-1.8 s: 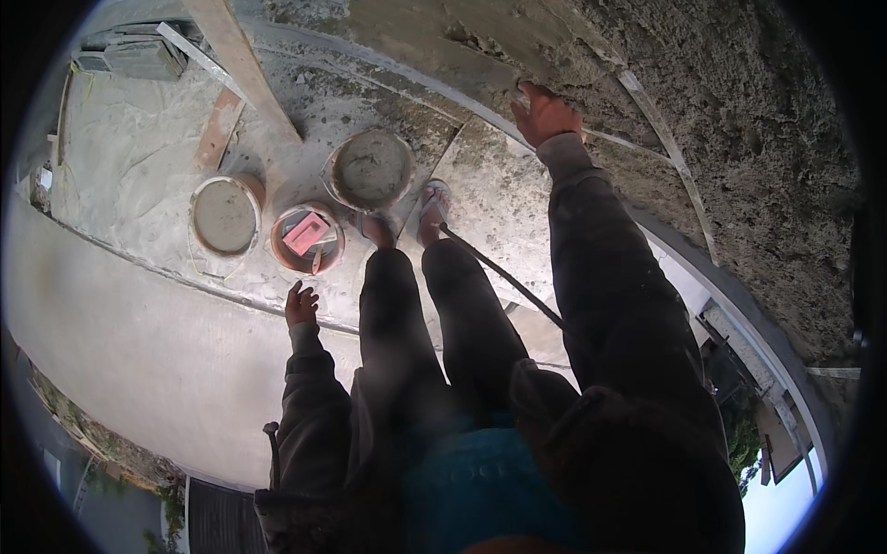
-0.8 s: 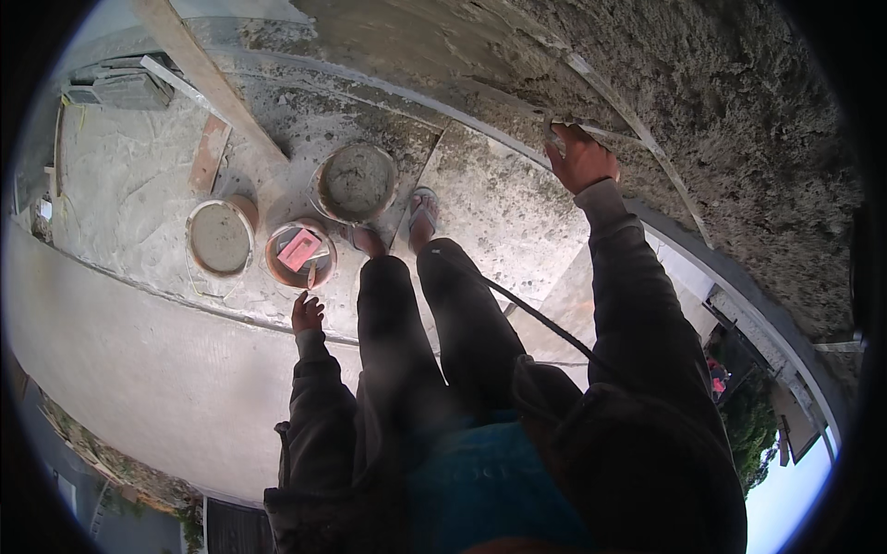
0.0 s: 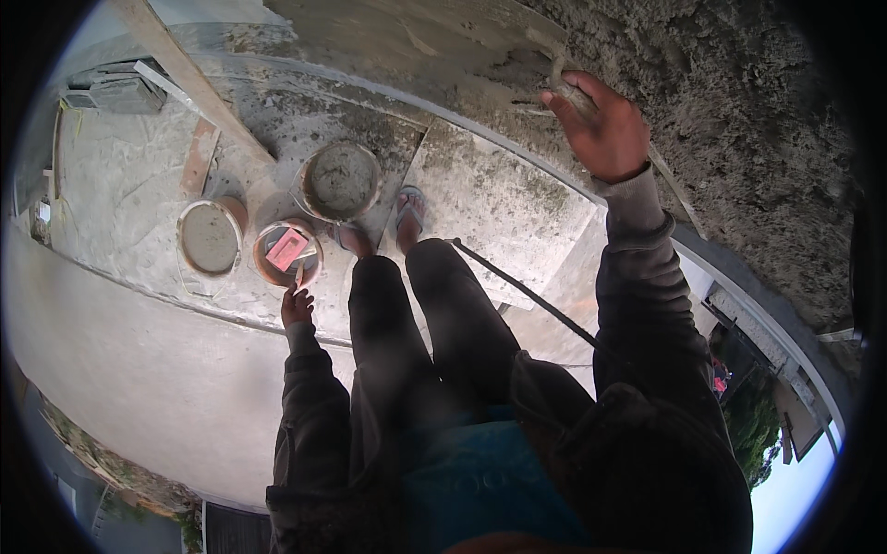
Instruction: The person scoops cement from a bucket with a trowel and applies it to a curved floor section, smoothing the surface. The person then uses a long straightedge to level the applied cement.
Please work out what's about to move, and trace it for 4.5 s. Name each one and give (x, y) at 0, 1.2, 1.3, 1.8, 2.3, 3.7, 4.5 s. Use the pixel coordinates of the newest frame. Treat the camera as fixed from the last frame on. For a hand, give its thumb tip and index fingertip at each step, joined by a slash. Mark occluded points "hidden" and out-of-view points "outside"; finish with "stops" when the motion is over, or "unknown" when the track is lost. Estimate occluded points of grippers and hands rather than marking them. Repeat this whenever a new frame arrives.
cement trowel with wooden handle: (554, 62) (539, 54) (558, 59) (443, 40) (519, 86) (373, 166) (392, 232)
orange bucket of dark mortar: (341, 180) (341, 180) (341, 180) (341, 180) (341, 180) (334, 191) (345, 255)
left hand: (300, 292)/(294, 282) (302, 291)/(295, 281) (305, 295)/(298, 286) (315, 300)/(309, 290) (312, 296)/(304, 287) (344, 209)/(335, 201) (341, 278)/(327, 252)
right hand: (547, 99)/(569, 82) (534, 89)/(556, 69) (535, 102)/(556, 79) (447, 80)/(464, 60) (513, 113)/(531, 95) (384, 178)/(382, 167) (417, 244)/(420, 228)

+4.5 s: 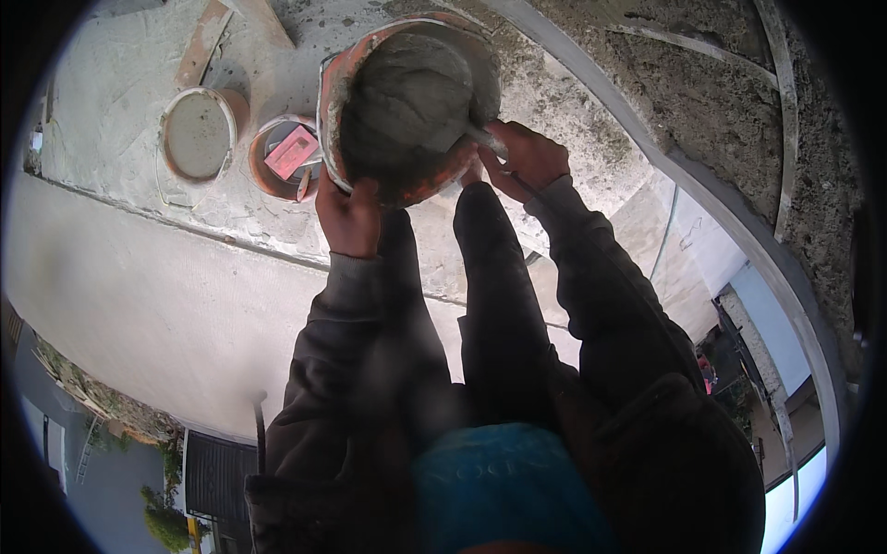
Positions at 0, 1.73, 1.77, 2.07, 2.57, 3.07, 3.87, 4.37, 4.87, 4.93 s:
cement trowel with wooden handle: (450, 127) (661, 170) (663, 177) (793, 95) (646, 116) (686, 162) (632, 46) (675, 24) (777, 115) (775, 145)
orange bucket of dark mortar: (409, 108) (714, 156) (723, 149) (755, 203) (737, 164) (745, 193) (778, 227) (777, 221) (761, 214) (747, 206)
left hand: (368, 179)/(352, 140) (501, 185)/(478, 136) (494, 184)/(470, 137) (486, 195)/(460, 141) (576, 202)/(560, 115) (514, 186)/(491, 134) (459, 239)/(435, 206) (448, 243)/(423, 208) (454, 221)/(434, 186) (463, 211)/(444, 177)
right hand: (486, 150)/(491, 131) (704, 212)/(710, 189) (713, 213)/(716, 188) (807, 142)/(795, 123) (661, 141)/(669, 121) (733, 186)/(724, 166) (627, 72)/(634, 59) (671, 54)/(677, 45) (757, 145)/(768, 144) (751, 162)/(762, 162)

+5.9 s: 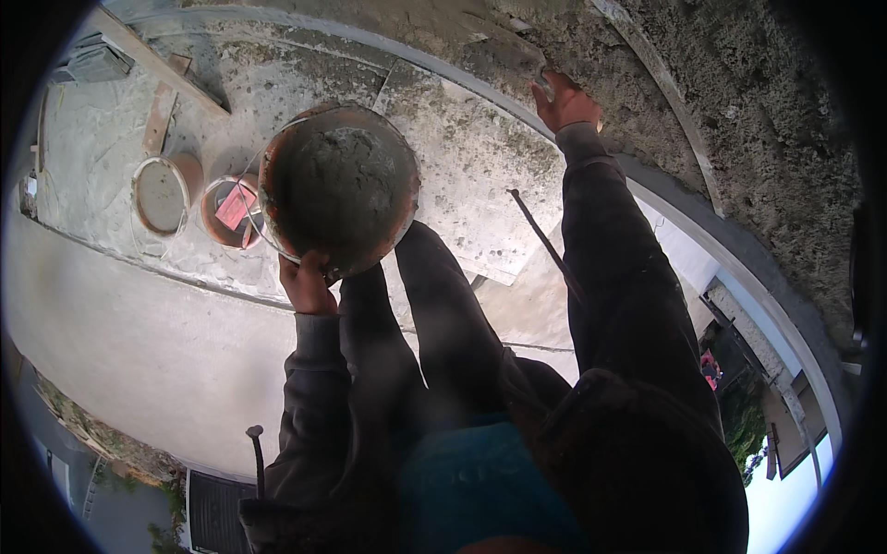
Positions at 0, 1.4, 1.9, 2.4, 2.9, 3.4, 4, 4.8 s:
cement trowel with wooden handle: (529, 62) (503, 62) outside (499, 84) (514, 61) (579, 20) (399, 112) (385, 108)
orange bucket of dark mortar: (338, 190) (325, 207) (321, 204) (324, 185) (325, 161) (332, 182) (365, 134) (294, 125)
left hand: (318, 252)/(303, 228) (313, 271)/(298, 249) (305, 270)/(292, 246) (307, 251)/(294, 227) (304, 229)/(288, 203) (311, 247)/(300, 222) (333, 203)/(321, 170) (289, 204)/(248, 167)
right hand: (531, 82)/(543, 68) (501, 77)/(513, 60) (453, 6)/outside (471, 128)/(502, 112) (508, 82)/(520, 66) (545, 51)/(577, 44) (444, 137)/(451, 117) (439, 118)/(446, 96)

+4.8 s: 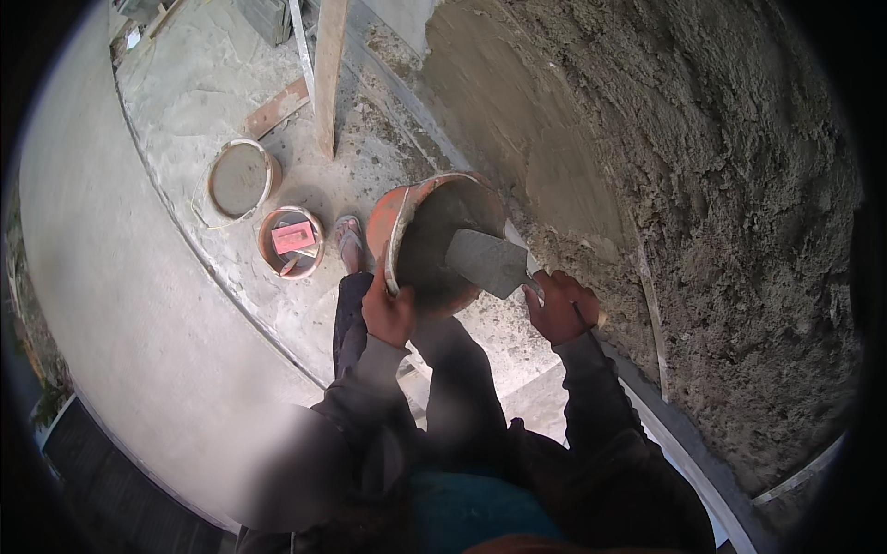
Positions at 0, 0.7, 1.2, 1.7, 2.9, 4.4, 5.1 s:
cement trowel with wooden handle: (493, 266) (420, 155) (484, 127) (499, 72) (538, 181) (553, 217) (569, 188)
orange bucket of dark mortar: (437, 242) (311, 145) (298, 155) (309, 165) (335, 190) (370, 207) (364, 211)
left hand: (403, 290)/(387, 246) (284, 197)/(280, 176) (263, 207)/(260, 185) (271, 214)/(271, 191) (289, 231)/(290, 213) (321, 242)/(321, 218) (315, 245)/(315, 222)
right hand: (522, 290)/(532, 278) (463, 138)/(468, 151) (472, 138)/(490, 126) (470, 85)/(491, 83) (527, 205)/(540, 199) (542, 222)/(559, 215) (545, 203)/(564, 198)

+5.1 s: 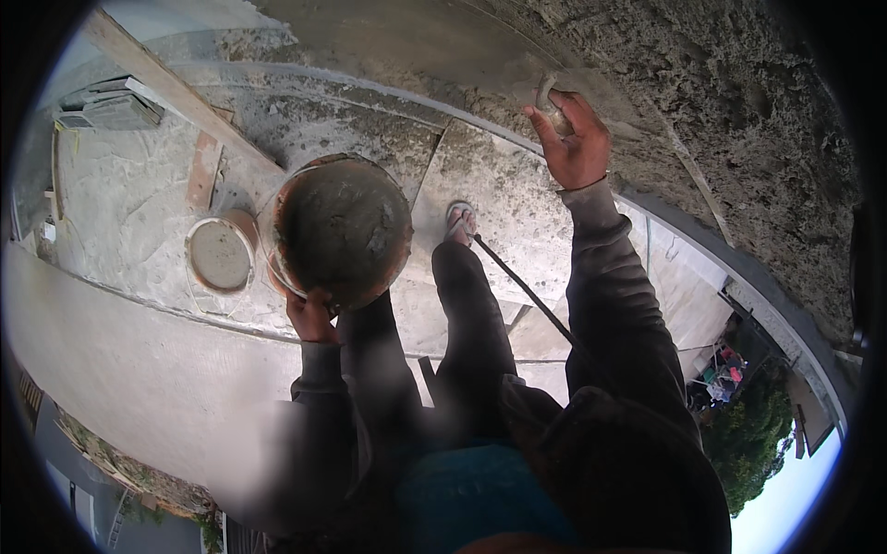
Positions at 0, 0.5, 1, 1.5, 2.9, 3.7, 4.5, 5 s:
cement trowel with wooden handle: (546, 80) (531, 130) (546, 93) (596, 119) (348, 163) (335, 179) stops
orange bucket of dark mortar: (341, 230) (359, 235) (374, 238) (375, 233) (332, 160) (322, 169) stops
long metal straightedge: (157, 97) (157, 97) (157, 97) (157, 97) (157, 97) (157, 97) (122, 195) (272, 239)
left hand: (321, 289)/(306, 266) (334, 292)/(321, 269) (348, 295)/(332, 270) (350, 293)/(334, 267) (313, 192)/(299, 178) (224, 144)/(212, 149) (144, 193)/(132, 197) (291, 231)/(268, 213)
right hand: (528, 113)/(546, 96) (549, 161)/(557, 150) (547, 134)/(562, 121) (594, 167)/(611, 159) (377, 204)/(369, 179) (477, 236)/(480, 229) (497, 244)/(498, 242) (435, 227)/(414, 216)

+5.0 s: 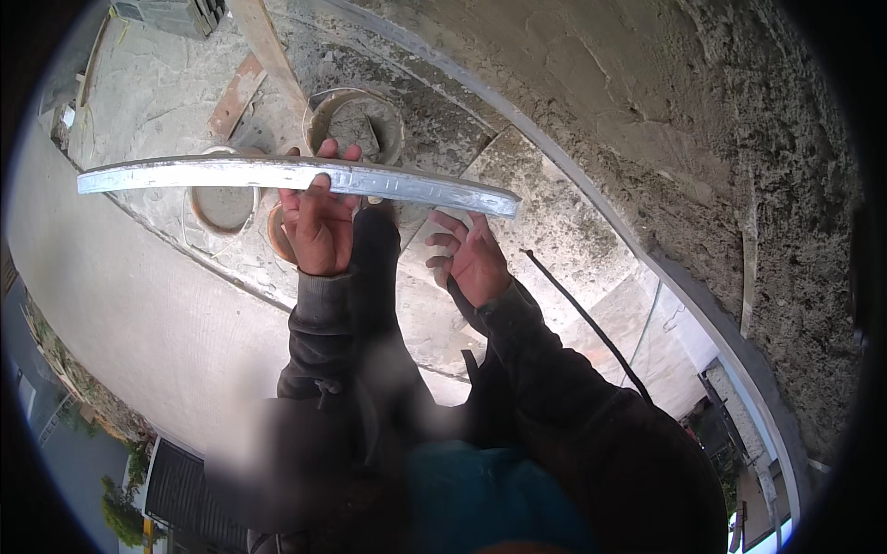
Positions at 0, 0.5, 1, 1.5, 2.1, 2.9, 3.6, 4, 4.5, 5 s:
long metal straightedge: (298, 175) (529, 166) (495, 100) (502, 53) (517, 72) (510, 62) (546, 80) (531, 77) (521, 79) (511, 71)
left hand: (321, 176)/(300, 147) (394, 83)/(367, 84) (366, 31)/(363, 32) outside outside outside outside outside outside outside
right hand: (479, 229)/(457, 209) (613, 236)/(601, 229) (600, 189)/(590, 180) (589, 137)/(577, 128) (602, 155)/(588, 145) (613, 157)/(602, 147) (647, 191)/(639, 182) (633, 180)/(623, 172) (614, 165)/(606, 158) (612, 163)/(602, 157)

